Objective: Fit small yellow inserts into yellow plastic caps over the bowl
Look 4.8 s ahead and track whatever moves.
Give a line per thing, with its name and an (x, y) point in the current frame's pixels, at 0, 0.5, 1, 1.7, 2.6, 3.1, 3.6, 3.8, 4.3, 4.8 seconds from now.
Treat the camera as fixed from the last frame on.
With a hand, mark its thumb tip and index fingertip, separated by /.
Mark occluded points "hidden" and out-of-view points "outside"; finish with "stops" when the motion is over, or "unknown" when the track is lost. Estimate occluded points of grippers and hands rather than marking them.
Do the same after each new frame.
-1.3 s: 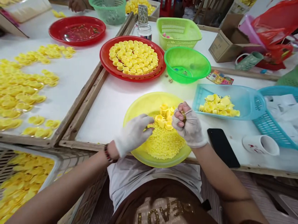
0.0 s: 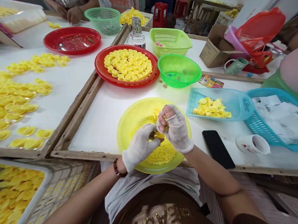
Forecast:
yellow plastic cap: (160, 134) (159, 133) (155, 134) (149, 128) hidden hidden hidden hidden hidden hidden
yellow plastic cap: hidden hidden hidden hidden (145, 128) (154, 132) (163, 136) (163, 135) (161, 136) (160, 135)
handful of small yellow inserts: (166, 119) (171, 116) hidden hidden hidden hidden hidden hidden hidden hidden
left hand: (159, 139)/(158, 136) (158, 137)/(157, 131) (155, 137)/(156, 135) (149, 132)/(148, 126) (58, 117)/(45, 119) (155, 123)/(153, 116) (161, 141)/(159, 139) (161, 141)/(159, 137) (160, 141)/(159, 136) (159, 139)/(158, 136)
right hand: (165, 107)/(166, 116) (172, 105)/(172, 115) (163, 117)/(165, 124) (160, 120)/(163, 127) (162, 116)/(166, 125) (170, 110)/(171, 119) (169, 112)/(168, 120) (168, 113)/(168, 121) (171, 112)/(170, 121) (170, 114)/(167, 123)

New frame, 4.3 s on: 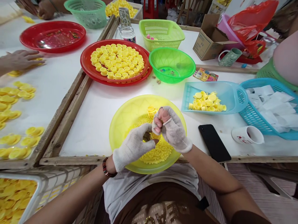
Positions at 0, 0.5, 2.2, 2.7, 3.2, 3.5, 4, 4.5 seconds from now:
yellow plastic cap: hidden hidden hidden (159, 127) (158, 132) (158, 135) (156, 136) (157, 137)
left hand: (155, 140)/(154, 136) (154, 139)/(153, 136) (22, 125)/(4, 133) (103, 108)/(104, 104) unknown
right hand: (163, 111)/(163, 120) (162, 113)/(160, 123) (147, 127)/(149, 133) (135, 158)/(141, 150) (154, 117)/(158, 124) (161, 108)/(163, 117) (164, 107)/(165, 117) (159, 112)/(160, 121)

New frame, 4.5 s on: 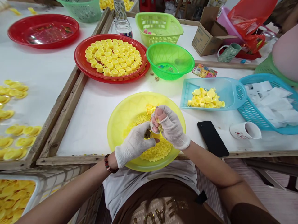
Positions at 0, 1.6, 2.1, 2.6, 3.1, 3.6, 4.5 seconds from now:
yellow plastic cap: hidden hidden (146, 113) (157, 131) (155, 131) (101, 105) hidden
handful of small yellow inserts: (160, 126) (168, 111) (170, 116) (160, 123) (162, 116) hidden hidden
left hand: (156, 139)/(154, 135) (86, 99)/(83, 96) (141, 114)/(143, 112) (153, 134)/(156, 132) (150, 134)/(153, 128) (97, 108)/(98, 103) (55, 88)/(54, 89)
right hand: (157, 109)/(158, 119) (167, 98)/(167, 107) (168, 101)/(167, 111) (157, 107)/(159, 116) (161, 105)/(163, 115) (155, 112)/(161, 120) (160, 102)/(164, 110)

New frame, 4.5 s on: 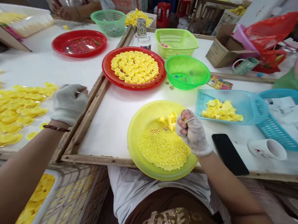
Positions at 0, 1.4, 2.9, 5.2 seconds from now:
left hand: (90, 92)/(89, 92) (168, 135)/(169, 130) (167, 139)/(166, 133) unknown
right hand: (185, 111)/(186, 119) (191, 111)/(190, 120) (174, 124)/(174, 133) (169, 127)/(169, 133)

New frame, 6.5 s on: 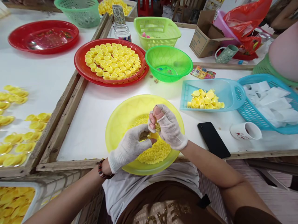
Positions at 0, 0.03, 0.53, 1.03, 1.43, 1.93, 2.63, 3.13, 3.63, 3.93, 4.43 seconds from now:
yellow plastic cap: (154, 136) (154, 136) (142, 132) (137, 135) (119, 127) hidden hidden hidden hidden hidden hidden
yellow plastic cap: hidden hidden hidden hidden hidden hidden (153, 116) (158, 131) (156, 132) (145, 127) (139, 126)
left hand: (154, 140)/(154, 135) (154, 140)/(154, 135) (145, 137)/(143, 128) (141, 137)/(138, 132) (120, 131)/(120, 122) unknown
right hand: (155, 109)/(157, 117) (155, 109)/(156, 117) (156, 106)/(160, 115) (139, 133)/(144, 138) (141, 132)/(142, 137) (140, 128)/(143, 133) (167, 102)/(166, 108) (163, 104)/(163, 111) (160, 109)/(160, 115) (154, 112)/(155, 118) (149, 116)/(149, 122)

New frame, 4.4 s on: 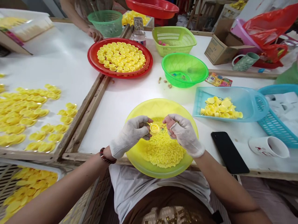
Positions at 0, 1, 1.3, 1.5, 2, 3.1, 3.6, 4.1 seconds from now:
yellow plastic cap: hidden hidden hidden hidden (167, 126) (169, 135) (164, 127) (156, 126)
right hand: (166, 119)/(165, 125) (163, 121)/(166, 128) (180, 106)/(178, 117) (184, 107)/(181, 117) (184, 108)/(182, 117) (177, 112)/(175, 121) (177, 110)/(175, 118) (162, 122)/(164, 126)

